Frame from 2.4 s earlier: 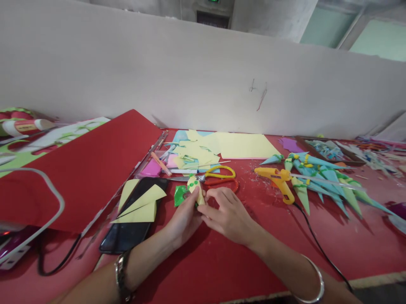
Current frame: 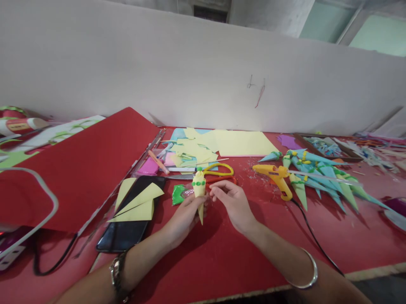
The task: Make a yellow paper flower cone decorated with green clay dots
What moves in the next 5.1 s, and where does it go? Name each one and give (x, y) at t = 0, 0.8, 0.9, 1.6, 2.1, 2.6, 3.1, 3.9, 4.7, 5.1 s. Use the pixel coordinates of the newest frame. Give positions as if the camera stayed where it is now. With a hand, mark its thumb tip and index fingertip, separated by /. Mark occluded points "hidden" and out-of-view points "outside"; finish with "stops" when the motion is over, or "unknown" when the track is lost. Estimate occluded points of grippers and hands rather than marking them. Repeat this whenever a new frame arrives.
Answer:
yellow paper cone with green dots: (200, 191) (201, 197) (202, 199) (208, 206) (211, 207) (216, 201) (211, 190) stops
left hand: (209, 197)/(209, 198) (217, 206)/(211, 214) (218, 212)/(210, 221) (223, 224)/(213, 229) (224, 219)/(220, 219) (225, 213)/(212, 232) (208, 193)/(207, 215) (208, 194)/(207, 214) (208, 196)/(208, 217) (210, 197)/(210, 219)
right hand: (213, 188)/(211, 189) (220, 183)/(218, 177) (221, 181)/(219, 176) (226, 182)/(225, 187) (218, 187)/(218, 190) (227, 182)/(225, 187) (233, 174)/(231, 177) (218, 189)/(216, 187) (218, 189)/(223, 183) (218, 189)/(223, 184)

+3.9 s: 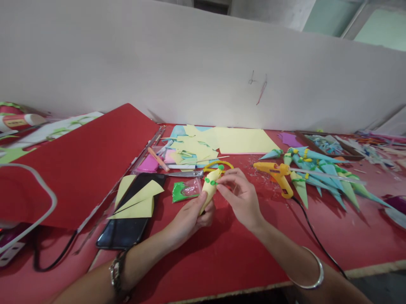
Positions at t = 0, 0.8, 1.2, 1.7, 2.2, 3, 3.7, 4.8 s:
yellow paper cone with green dots: (210, 187) (211, 188) (211, 190) (210, 198) (206, 187) (192, 178) (195, 179) (201, 183)
left hand: (208, 191)/(207, 212) (208, 193)/(208, 214) (210, 194)/(211, 216) (223, 207)/(214, 228) (217, 197)/(212, 211) (204, 184)/(199, 200) (206, 188)/(201, 198) (210, 192)/(203, 201)
right hand: (218, 186)/(217, 184) (218, 186)/(223, 180) (219, 187)/(224, 181) (215, 192)/(219, 185) (216, 185)/(217, 175) (193, 254)/(198, 232) (211, 196)/(205, 188) (221, 185)/(217, 183)

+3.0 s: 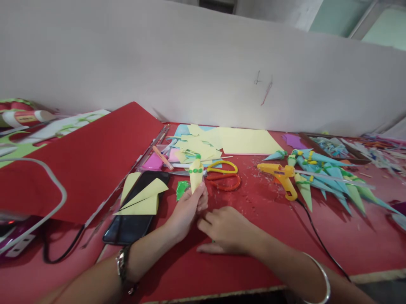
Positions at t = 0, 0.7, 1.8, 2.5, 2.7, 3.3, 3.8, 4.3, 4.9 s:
yellow paper cone with green dots: (196, 177) (200, 178) (205, 182) (217, 191) (225, 194) (231, 190) (218, 203) (212, 193) (209, 188)
small lump of green clay: hidden (212, 191) (215, 195) (221, 213) (227, 228) (209, 202) hidden hidden hidden
left hand: (208, 183)/(202, 199) (210, 187)/(205, 196) (214, 191)/(206, 200) (224, 205)/(212, 215) (231, 224)/(223, 234) (215, 190)/(213, 200) (228, 214)/(225, 203) (224, 200)/(217, 206) (220, 197)/(212, 206)
right hand: (196, 251)/(201, 230) (215, 195)/(209, 187) (225, 184)/(221, 182) (237, 183)/(235, 190) (235, 178)/(233, 182) (239, 171)/(236, 175) (221, 187)/(217, 191) (232, 179)/(233, 181) (227, 180)/(222, 174)

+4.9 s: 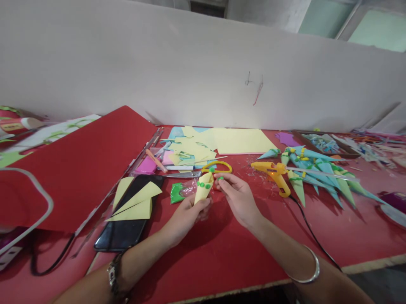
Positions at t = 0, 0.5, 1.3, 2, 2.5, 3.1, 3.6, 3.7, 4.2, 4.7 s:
tiny green clay dot: (221, 178) (218, 180) (218, 181) (219, 178) (222, 178) (209, 191) (211, 188) (211, 188) hidden hidden
left hand: (213, 198)/(206, 208) (202, 186)/(206, 202) (198, 184)/(199, 207) (199, 184)/(199, 206) (201, 185)/(198, 206) (208, 190)/(201, 209) (210, 193)/(201, 212) (211, 194)/(202, 213) (212, 198)/(203, 217) (218, 204)/(209, 217)
right hand: (220, 181)/(215, 175) (220, 179)/(216, 175) (220, 179)/(215, 180) (220, 179)/(219, 176) (223, 177)/(219, 179) (212, 193)/(208, 190) (213, 192)/(208, 187) (215, 190)/(208, 187) (213, 191)/(221, 181) (213, 192)/(218, 180)

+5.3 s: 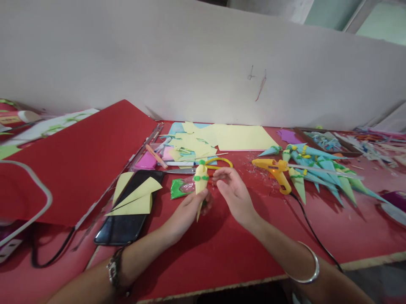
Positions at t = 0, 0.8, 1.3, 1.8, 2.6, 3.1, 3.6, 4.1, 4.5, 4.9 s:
yellow paper cone with green dots: (200, 186) (192, 182) (193, 182) (194, 181) (205, 183) (209, 187) stops
left hand: (209, 190)/(209, 205) (201, 179)/(204, 189) (200, 180)/(204, 191) (202, 179)/(202, 195) (212, 192)/(209, 208) (217, 198)/(219, 207) (217, 200)/(222, 209) (218, 201)/(225, 197) stops
right hand: (217, 182)/(216, 175) (206, 197)/(201, 197) (204, 204)/(200, 206) (218, 182)/(215, 192) (219, 178)/(217, 177) (212, 187)/(207, 184) (211, 189)/(215, 165) (212, 195)/(213, 167) stops

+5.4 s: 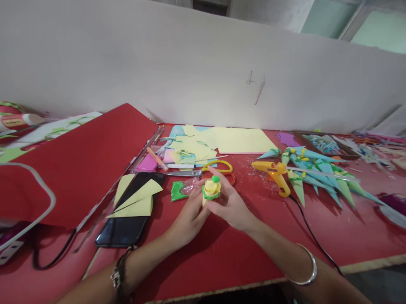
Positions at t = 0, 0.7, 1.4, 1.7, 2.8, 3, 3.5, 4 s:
yellow paper cone with green dots: (211, 191) (209, 202) (215, 189) (214, 190) (214, 200) (214, 202) (208, 212) (205, 215)
left hand: (215, 201)/(223, 199) (206, 200)/(210, 196) (204, 193)/(204, 192) (203, 191)/(204, 193) (218, 209)/(219, 186) (219, 212)/(220, 187) (223, 220)/(221, 201) (223, 222)/(217, 203)
right hand: (205, 205)/(207, 169) (203, 212)/(196, 196) (207, 204)/(205, 194) (205, 200)/(203, 193) (206, 212)/(202, 204) (205, 214)/(204, 206) (201, 220)/(198, 206) (198, 222)/(201, 228)

